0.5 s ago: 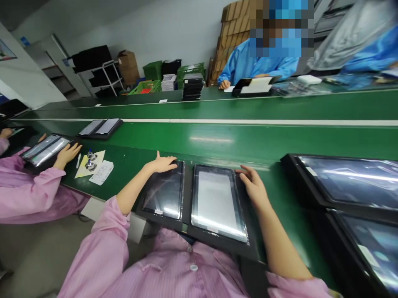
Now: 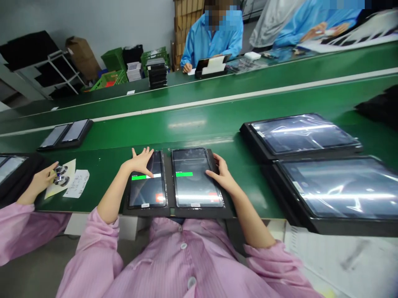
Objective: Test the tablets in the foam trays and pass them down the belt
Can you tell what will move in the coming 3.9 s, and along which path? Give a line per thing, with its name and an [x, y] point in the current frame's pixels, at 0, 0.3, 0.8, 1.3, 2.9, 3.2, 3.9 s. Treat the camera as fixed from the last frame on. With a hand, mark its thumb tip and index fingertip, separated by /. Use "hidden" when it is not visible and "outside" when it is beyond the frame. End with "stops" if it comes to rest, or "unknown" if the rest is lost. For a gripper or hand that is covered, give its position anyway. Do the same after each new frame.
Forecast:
black foam tray with two tablets: [169, 182] [168, 181] [168, 181] [170, 182] [173, 185] [171, 182] [170, 173]
left hand: [154, 177]/[154, 149] [157, 164]/[154, 150] [157, 172]/[158, 148] [156, 168]/[164, 163] [132, 147]/[144, 153] [135, 144]/[148, 153] [135, 147]/[147, 154]
right hand: [205, 170]/[212, 153] [205, 169]/[211, 154] [210, 166]/[213, 154] [211, 166]/[210, 161] [213, 155]/[210, 148] [207, 140]/[197, 144] [206, 139]/[197, 147]

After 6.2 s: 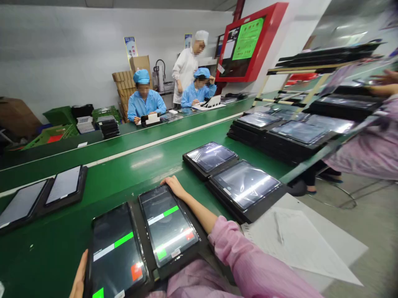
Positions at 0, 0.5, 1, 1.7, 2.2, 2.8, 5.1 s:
black foam tray with two tablets: [141, 238] [146, 236] [144, 238] [144, 241] [142, 242] [147, 243] [226, 166]
left hand: [79, 275]/[83, 250] [89, 277]/[86, 250] [94, 277]/[81, 249] [130, 205]/[126, 201] [100, 239]/[96, 229] outside/[91, 289] [82, 205]/[60, 212]
right hand: [165, 177]/[160, 186] [173, 183]/[165, 184] [169, 247]/[160, 237] [170, 190]/[171, 189] [172, 190]/[171, 190] [187, 206]/[186, 204] [137, 184]/[141, 173]

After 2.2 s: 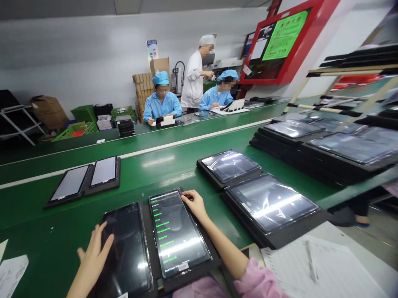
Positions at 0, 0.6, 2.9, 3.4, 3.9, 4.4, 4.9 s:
black foam tray with two tablets: [147, 244] [153, 246] [248, 178] stops
black foam tray with two tablets: [88, 179] [88, 179] [88, 179] [125, 176] [145, 220] [143, 228] [144, 229]
left hand: [108, 233]/[105, 223] [92, 293]/[96, 280] [96, 198]/[77, 201] unknown
right hand: [182, 196]/[182, 196] [198, 216]/[197, 214] [147, 185]/[152, 174] [148, 187]/[156, 171] [197, 248]/[203, 220] [157, 257]/[152, 237] [180, 237]/[175, 223]

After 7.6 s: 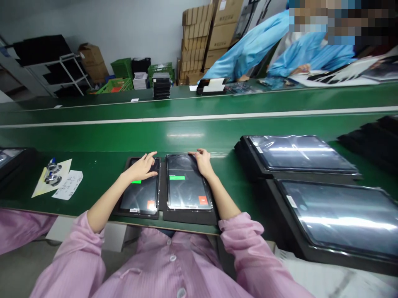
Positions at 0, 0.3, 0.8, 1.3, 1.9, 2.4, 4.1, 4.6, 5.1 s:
left hand: [158, 174]/[154, 168] [155, 176]/[150, 172] [146, 162]/[149, 162] [146, 154]/[148, 155] [152, 158]/[154, 156] [157, 155]/[159, 159] [153, 163]/[159, 153] [155, 151]/[155, 148] [160, 168]/[152, 157]
right hand: [198, 152]/[190, 152] [195, 153]/[186, 156] [202, 149]/[192, 157] [197, 150]/[188, 158] [201, 150]/[191, 151] [189, 144]/[187, 156] [184, 168]/[181, 149] unknown

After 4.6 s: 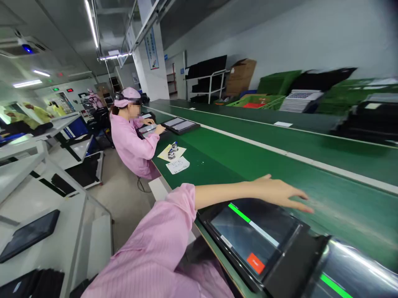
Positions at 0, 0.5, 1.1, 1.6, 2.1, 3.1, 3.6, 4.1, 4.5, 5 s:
black foam tray with two tablets: [305, 263] [305, 263] [305, 263] [305, 263] [305, 263] [299, 271] [285, 273] [301, 287] [301, 291] [283, 284]
left hand: [312, 211]/[310, 205] [302, 239]/[286, 210] [295, 240]/[285, 209] [303, 237]/[285, 209] [301, 232]/[290, 208] [242, 171]/[252, 186] [251, 184]/[256, 195] unknown

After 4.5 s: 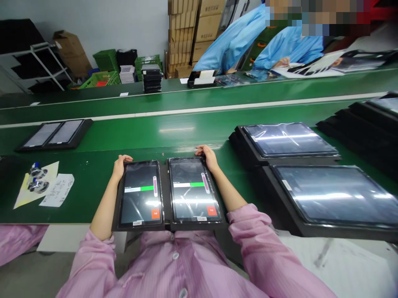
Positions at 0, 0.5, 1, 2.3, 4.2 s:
left hand: [120, 154]/[131, 160] [116, 201]/[116, 187] [120, 211]/[117, 189] [121, 211]/[116, 188] [115, 169]/[122, 166]
right hand: [204, 146]/[197, 149] [232, 180]/[227, 177] [207, 208]/[199, 206] [194, 210]/[183, 209] [209, 164]/[208, 163]

